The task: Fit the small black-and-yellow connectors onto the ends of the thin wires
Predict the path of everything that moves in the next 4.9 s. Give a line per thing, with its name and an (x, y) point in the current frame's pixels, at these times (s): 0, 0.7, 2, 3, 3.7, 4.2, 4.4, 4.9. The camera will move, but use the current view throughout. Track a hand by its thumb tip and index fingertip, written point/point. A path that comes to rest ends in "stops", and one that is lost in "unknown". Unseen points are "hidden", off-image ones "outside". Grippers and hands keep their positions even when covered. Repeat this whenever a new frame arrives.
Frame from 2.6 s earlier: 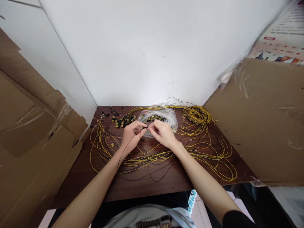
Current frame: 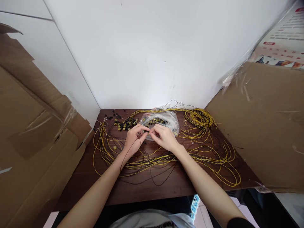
left hand: (147, 134)/(150, 132) (148, 134)/(151, 131) (148, 133)/(150, 130) (148, 133)/(150, 130) (148, 132)/(148, 128) (147, 130)/(148, 131) (144, 127)/(145, 128) (146, 128)/(148, 136)

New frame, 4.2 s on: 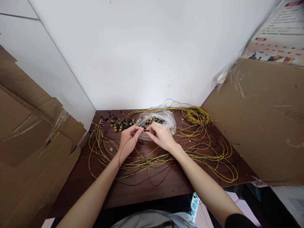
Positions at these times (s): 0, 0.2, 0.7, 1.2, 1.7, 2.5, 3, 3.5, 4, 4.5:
left hand: (143, 130)/(144, 131) (140, 127)/(141, 129) (142, 128)/(145, 136) (138, 125)/(142, 134) (137, 125)/(142, 133) (142, 129)/(146, 136) (144, 129)/(144, 139) (144, 130)/(146, 137) (139, 125)/(143, 132) (144, 130)/(144, 129)

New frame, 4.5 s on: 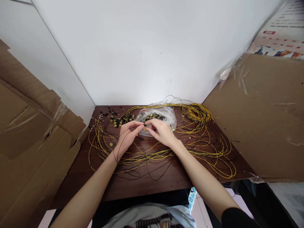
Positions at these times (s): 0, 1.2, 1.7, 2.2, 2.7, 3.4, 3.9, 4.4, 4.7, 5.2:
thin black wire: hidden (174, 155) (175, 155) (175, 154) (175, 152) (171, 158) (166, 164) (163, 168) (154, 169) (158, 169)
left hand: (144, 126)/(144, 125) (144, 126)/(144, 125) (144, 126)/(144, 125) (144, 126)/(144, 125) (144, 126)/(144, 124) (144, 126)/(145, 125) (145, 127)/(148, 124) (145, 126)/(148, 125) (146, 128)/(148, 128) (149, 130)/(148, 134)
right hand: (147, 128)/(145, 125) (181, 127)/(181, 125) (179, 128)/(178, 128) (180, 126)/(179, 125) (183, 111)/(182, 112) (154, 122)/(152, 116) (149, 126)/(148, 122) (157, 118)/(158, 114) (148, 125)/(149, 121) (161, 114)/(164, 110)

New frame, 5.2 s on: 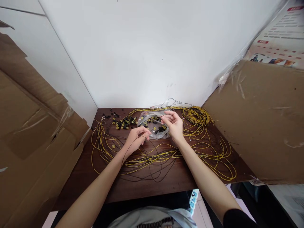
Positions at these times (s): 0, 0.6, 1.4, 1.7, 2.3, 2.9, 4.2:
thin black wire: (161, 171) (159, 173) (159, 172) (158, 172) (160, 175) (161, 176) (157, 189)
left hand: (152, 132)/(150, 136) (149, 128)/(152, 133) (148, 127)/(148, 136) (147, 127)/(147, 136) (149, 131)/(148, 128) (147, 131)/(149, 128) (149, 131)/(147, 130)
right hand: (163, 117)/(166, 113) (151, 128)/(150, 127) (157, 124)/(159, 113) (160, 121)/(161, 114) (150, 129)/(149, 127) (150, 128)/(149, 129) (150, 131)/(148, 132)

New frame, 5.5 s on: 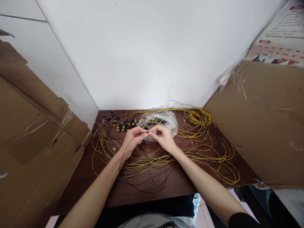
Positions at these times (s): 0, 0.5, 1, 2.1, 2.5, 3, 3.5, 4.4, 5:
left hand: (149, 134)/(146, 134) (149, 135)/(147, 133) (149, 136)/(148, 135) (150, 134)/(150, 131) (149, 132)/(149, 130) (148, 132)/(148, 130) (144, 130)/(145, 127) stops
right hand: (149, 133)/(148, 134) (148, 134)/(150, 133) (149, 135)/(150, 134) (151, 129)/(152, 130) (161, 120)/(161, 122) (157, 128)/(155, 128) (159, 134)/(154, 136) (149, 136)/(145, 133) (149, 136)/(146, 135)

